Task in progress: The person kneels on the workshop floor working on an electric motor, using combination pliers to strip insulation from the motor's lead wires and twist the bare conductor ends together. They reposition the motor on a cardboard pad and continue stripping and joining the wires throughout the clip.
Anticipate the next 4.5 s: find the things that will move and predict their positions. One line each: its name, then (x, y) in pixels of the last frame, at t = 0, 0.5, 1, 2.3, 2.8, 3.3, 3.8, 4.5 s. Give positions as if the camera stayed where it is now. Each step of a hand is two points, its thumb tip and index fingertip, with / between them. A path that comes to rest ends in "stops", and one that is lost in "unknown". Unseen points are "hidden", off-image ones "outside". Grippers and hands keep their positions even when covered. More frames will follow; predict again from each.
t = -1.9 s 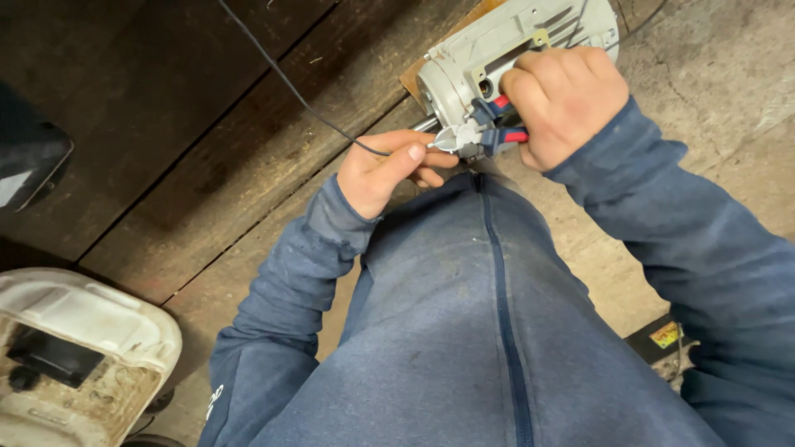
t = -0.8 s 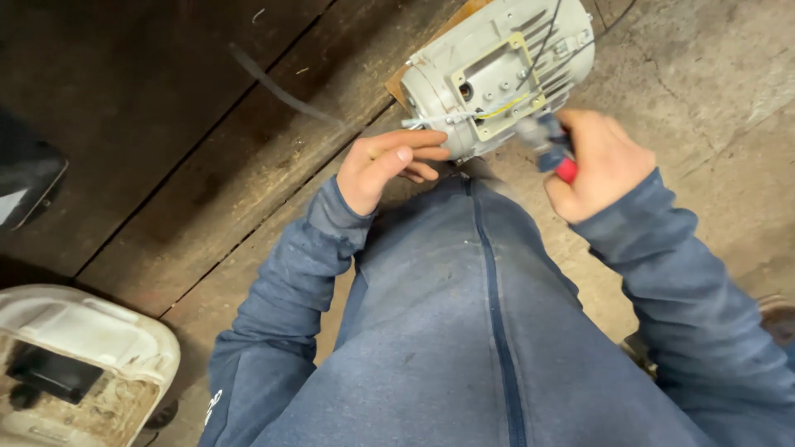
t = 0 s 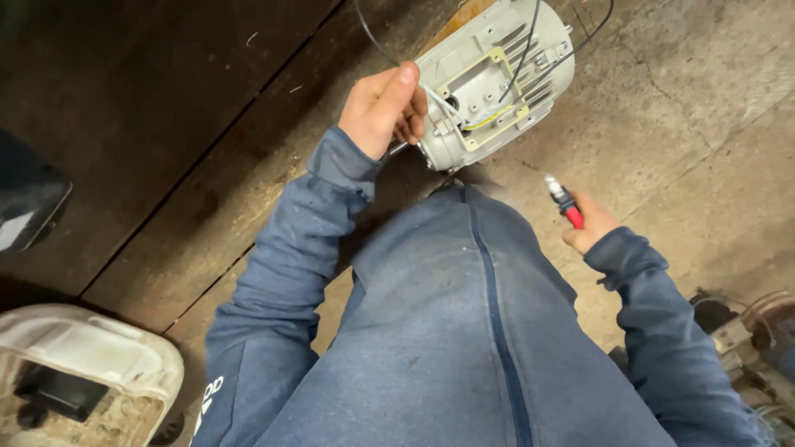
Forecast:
red and blue cutting pliers: (565, 204) (521, 161) (490, 118) (479, 118) (471, 118) (473, 121) (471, 114) (470, 115)
black lead wire with white sleeve: (404, 68) (425, 124) (380, 144) (367, 137) (365, 138) stops
left hand: (402, 69)/(418, 109) (403, 116)/(433, 131) (401, 130)/(432, 131) (405, 128)/(439, 128) (403, 126)/(440, 134) stops
right hand: (565, 234)/(561, 203) (536, 171)/(530, 123) (520, 122)/(497, 79) (509, 109)/(490, 71) (497, 107)/(482, 70) (498, 107)/(488, 79) (495, 102)/(482, 62) (503, 101)/(493, 72)

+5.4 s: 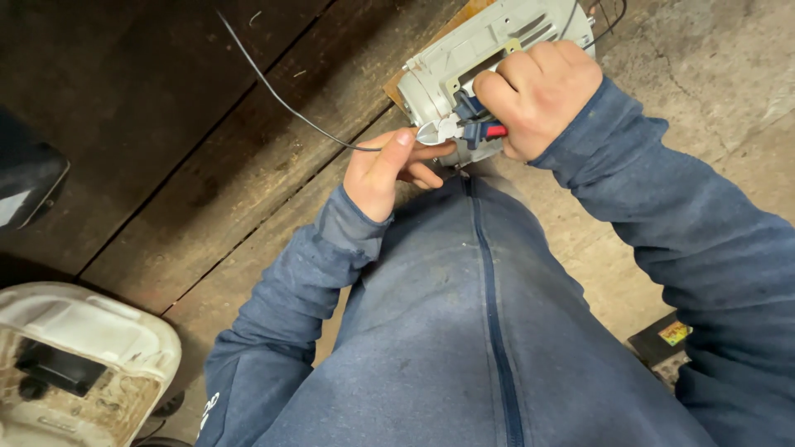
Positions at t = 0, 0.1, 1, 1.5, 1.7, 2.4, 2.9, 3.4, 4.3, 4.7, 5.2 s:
red and blue cutting pliers: (473, 120) (478, 120) (487, 139) (699, 143) (653, 160) (612, 113) outside outside (546, 104) (542, 96) (546, 94)
grey electric motor: (489, 68) (489, 68) (489, 68) (489, 68) (489, 68) (513, 105) (452, 89) (434, 70) stops
black lead wire with white sleeve: (369, 149) (371, 153) (393, 158) (433, 128) (450, 156) (450, 156) (450, 156) (450, 156) (485, 122) stops
brown cardboard pad: (437, 37) (437, 37) (437, 37) (437, 37) (437, 37) (437, 37) (528, 48) (484, 7) stops
left hand: (402, 131)/(436, 140) (406, 134)/(439, 141) (413, 139)/(450, 143) (412, 132)/(446, 132) (418, 131)/(441, 124) (450, 132)/(442, 110) (498, 165)/(448, 151) (457, 168)/(449, 157) (528, 147)/(523, 141) (527, 149)/(524, 140) (524, 149)/(531, 134)
right hand: (505, 116)/(490, 85) (507, 110)/(493, 84) (510, 129)/(495, 105) (617, 174)/(654, 137) (620, 171)/(629, 143) (607, 142)/(588, 104) (498, 31)/(466, 16) (591, 48)/(562, 15) (532, 137)/(524, 124) (530, 128)/(519, 125) (528, 132)/(521, 122)

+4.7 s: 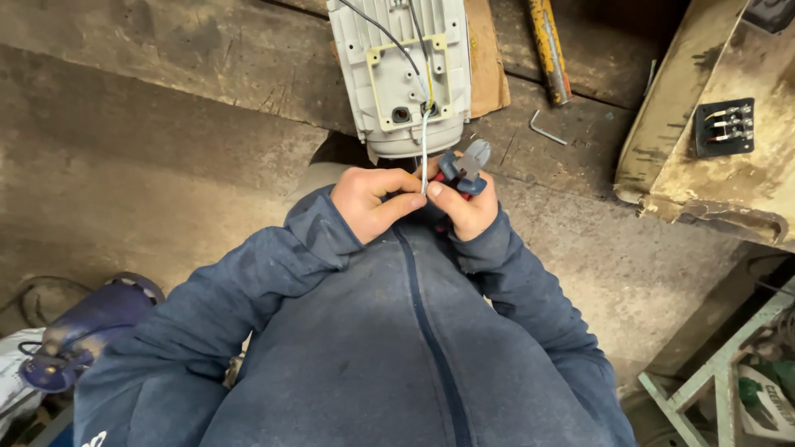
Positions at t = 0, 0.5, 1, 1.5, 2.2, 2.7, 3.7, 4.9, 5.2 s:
red and blue cutting pliers: (463, 173) (466, 174) (522, 218) (472, 270) (485, 234) (522, 302) (478, 204) (465, 202) (467, 204)
black lead wire with white sleeve: (424, 184) (427, 180) (438, 186) (524, 232) (542, 284) (557, 270) (541, 235) (520, 220) (515, 220)
left hand: (419, 202)/(423, 191) (417, 199)/(431, 191) (437, 200)/(451, 206) (475, 177)/(504, 187) (451, 181)/(469, 178) (456, 173)/(462, 168) (452, 168)/(458, 158) (449, 161)/(445, 159) (445, 163)/(445, 159)
right hand: (434, 187)/(429, 176) (432, 189)/(432, 174) (503, 222)/(504, 193) (437, 254)/(464, 241) (464, 247)/(487, 232) (479, 277)/(492, 266) (484, 214)/(507, 194) (472, 216)/(492, 206) (475, 217)/(499, 208)

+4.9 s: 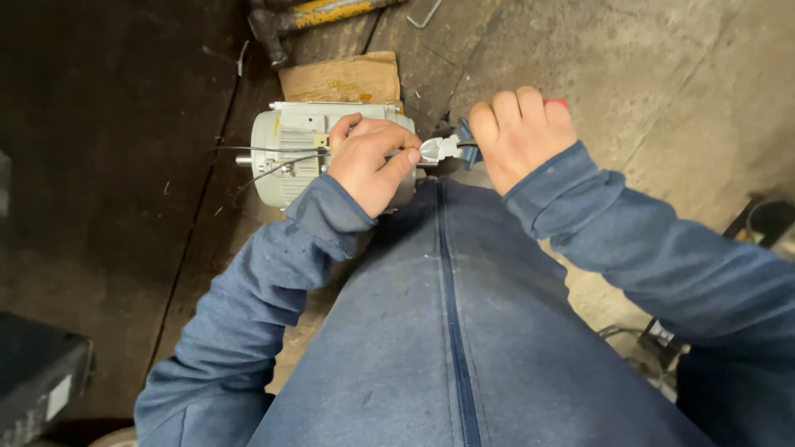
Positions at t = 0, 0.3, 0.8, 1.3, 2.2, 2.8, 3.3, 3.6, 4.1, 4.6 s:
red and blue cutting pliers: (470, 143) (468, 145) (473, 153) (531, 116) (472, 153) (470, 152) (469, 153) (469, 152) (466, 155) (467, 158)
black lead wire with white sleeve: (420, 150) (422, 152) (425, 160) (461, 162) (429, 159) stops
right hand: (491, 137)/(486, 112) (491, 136)/(486, 108) (498, 149)/(497, 137) (520, 142)/(521, 109) (494, 155)/(481, 115) (491, 157)/(478, 121) (488, 155)/(479, 120) (490, 153)/(480, 123) (487, 158)/(472, 116) (488, 160)/(475, 115)

